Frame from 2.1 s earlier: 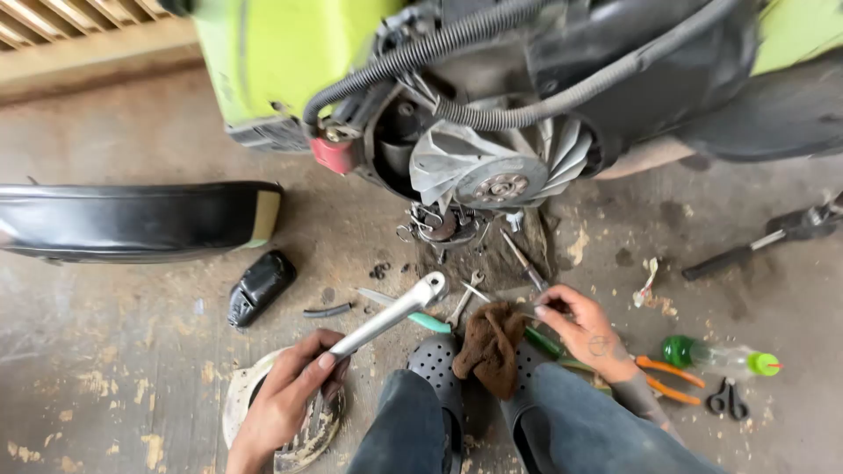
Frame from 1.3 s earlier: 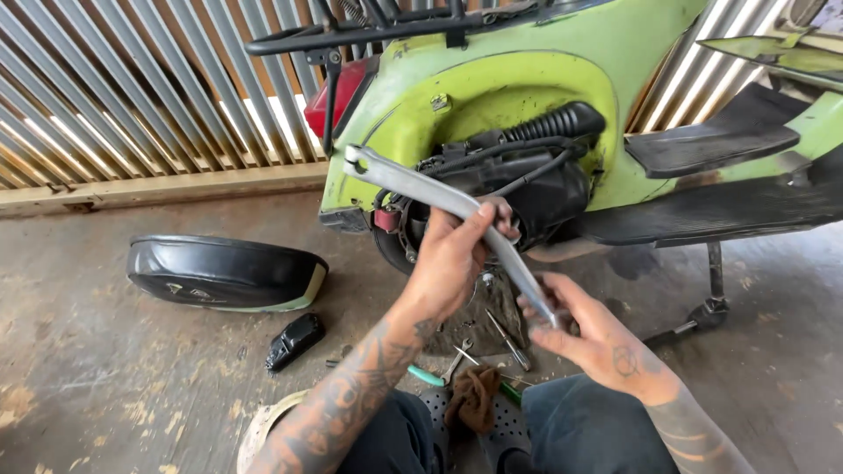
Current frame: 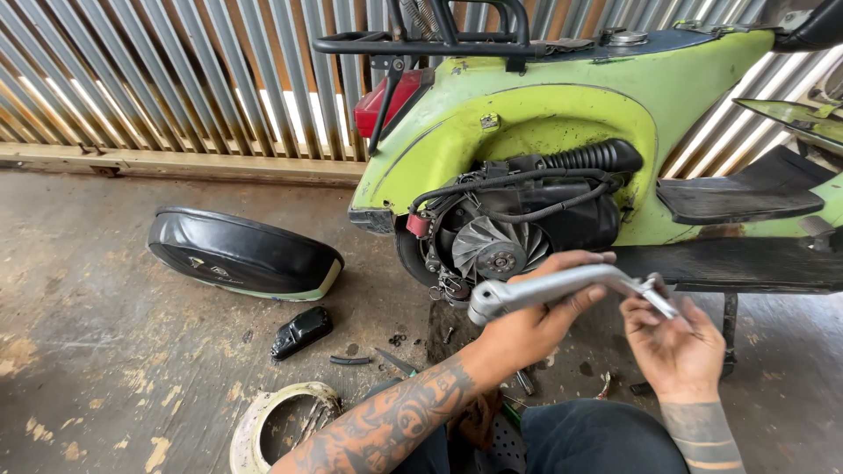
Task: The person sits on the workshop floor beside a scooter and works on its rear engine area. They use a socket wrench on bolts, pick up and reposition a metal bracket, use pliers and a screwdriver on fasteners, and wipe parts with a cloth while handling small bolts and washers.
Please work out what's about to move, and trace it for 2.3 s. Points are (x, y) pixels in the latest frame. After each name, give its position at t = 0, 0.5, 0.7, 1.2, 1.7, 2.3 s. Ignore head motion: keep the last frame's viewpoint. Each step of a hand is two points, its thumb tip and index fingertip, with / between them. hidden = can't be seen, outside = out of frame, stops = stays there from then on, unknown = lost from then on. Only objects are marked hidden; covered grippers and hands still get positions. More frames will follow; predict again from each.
silver metal kick-start lever: (573, 280) (571, 265) (570, 271) (573, 277) (585, 257) (716, 345)
left hand: (599, 296)/(604, 260) (588, 281)/(589, 247) (590, 286)/(591, 251) (588, 294)/(593, 260) (577, 266)/(596, 256) (525, 320)/(535, 309)
right hand: (682, 303)/(659, 280) (700, 304)/(665, 279) (700, 305)/(664, 275) (701, 306)/(668, 270) (691, 307)/(669, 264) (827, 366)/(819, 357)

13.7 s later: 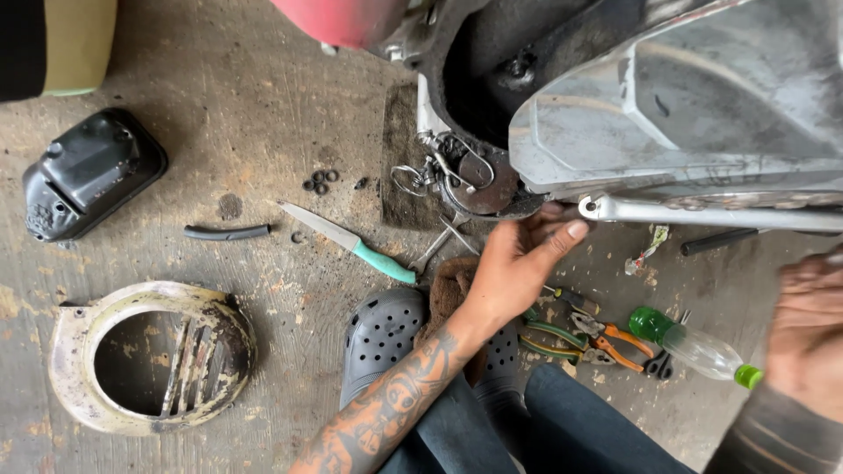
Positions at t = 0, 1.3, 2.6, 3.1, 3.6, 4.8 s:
silver metal kick-start lever: hidden (742, 211) (738, 183) stops
orange-handled pliers: (614, 342) (614, 342) (614, 342) (614, 342) (619, 299) (588, 285)
left hand: (579, 235)/(578, 227) (570, 223)/(562, 225) (535, 278)/(516, 252) (475, 307)/(478, 274) (548, 311)/(534, 269) (582, 214)/(562, 215)

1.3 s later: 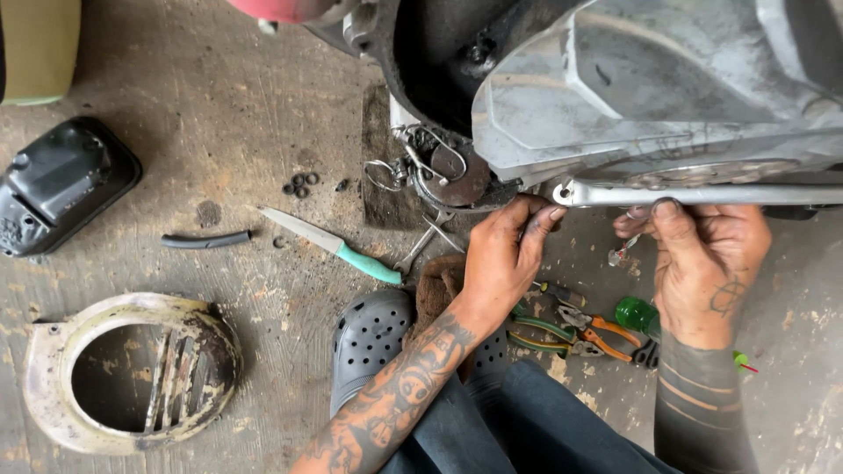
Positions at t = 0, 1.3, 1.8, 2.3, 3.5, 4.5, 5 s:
silver metal kick-start lever: (731, 195) (713, 163) stops
orange-handled pliers: (601, 333) (601, 333) (601, 333) (613, 288) (577, 273) (607, 212) (623, 245)
left hand: (556, 214)/(549, 217) (527, 271)/(507, 246) (471, 303)/(473, 270) (538, 303)/(524, 262) (566, 204)/(548, 207) (574, 204)/(538, 229) (562, 207)/(539, 210)
right hand: (663, 211)/(682, 188) (605, 265)/(610, 227) (571, 321)/(577, 298) (633, 310)/(643, 285) (578, 302)/(597, 258) (609, 218)/(624, 206) (614, 248)/(630, 225)

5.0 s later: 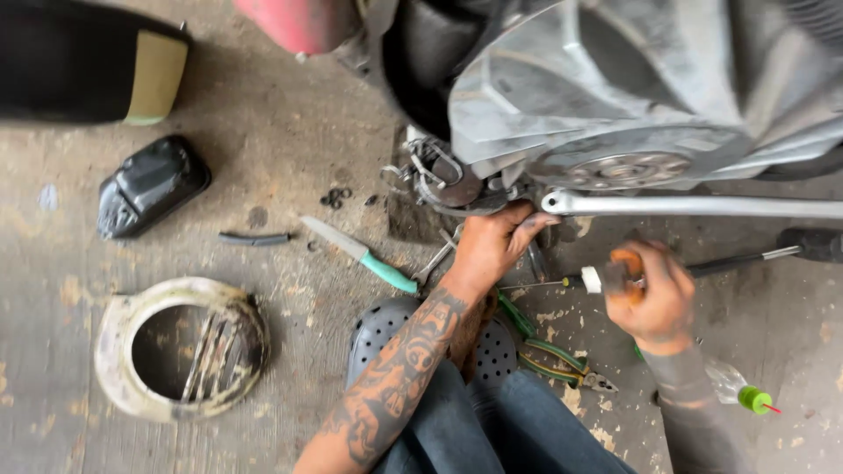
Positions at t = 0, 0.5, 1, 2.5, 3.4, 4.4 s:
orange-handled pliers: (619, 274) (630, 342) (616, 332) (633, 308) (619, 302) (610, 358)
left hand: (546, 226)/(530, 231) (546, 225)/(533, 228) (540, 226)/(532, 225) (536, 229)/(539, 220) (536, 230)/(534, 220) (506, 214)/(533, 211)
right hand: (606, 273)/(618, 252) (607, 297)/(625, 286) (597, 281)/(615, 270) (605, 287)/(623, 276) (591, 301)/(604, 297) (572, 371)/(603, 349)

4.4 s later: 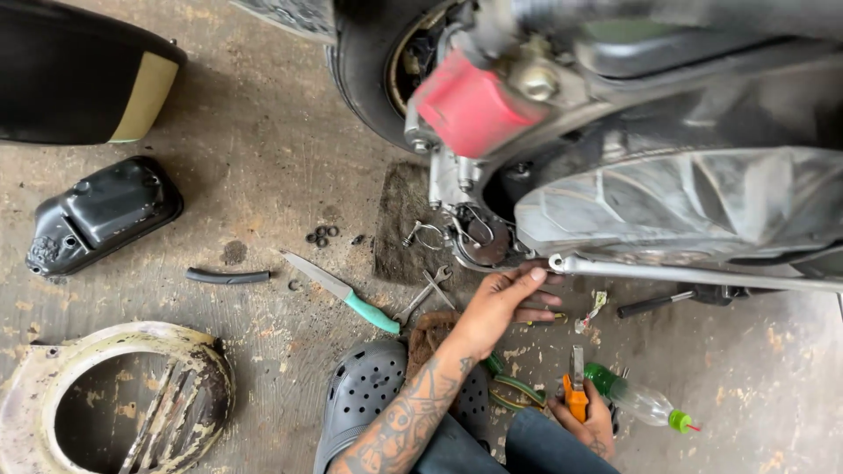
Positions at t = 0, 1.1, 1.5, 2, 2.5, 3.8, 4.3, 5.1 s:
orange-handled pliers: (576, 388) (555, 406) (550, 409) (552, 405) (547, 405) (622, 365) (634, 348) (580, 344)
left hand: (537, 274)/(552, 269) (538, 277)/(545, 277) (543, 281)/(544, 279) (543, 280)/(547, 278) (539, 278)/(540, 272) (564, 277)/(561, 285) (569, 280)/(564, 294) (575, 280)/(564, 289)
right hand: (554, 406)/(576, 383) (544, 433)/(556, 399) (536, 431)/(549, 397) (541, 432)/(553, 397) (533, 435)/(552, 403) (594, 338)/(604, 320) (604, 337)/(619, 325) (573, 353)/(588, 328)

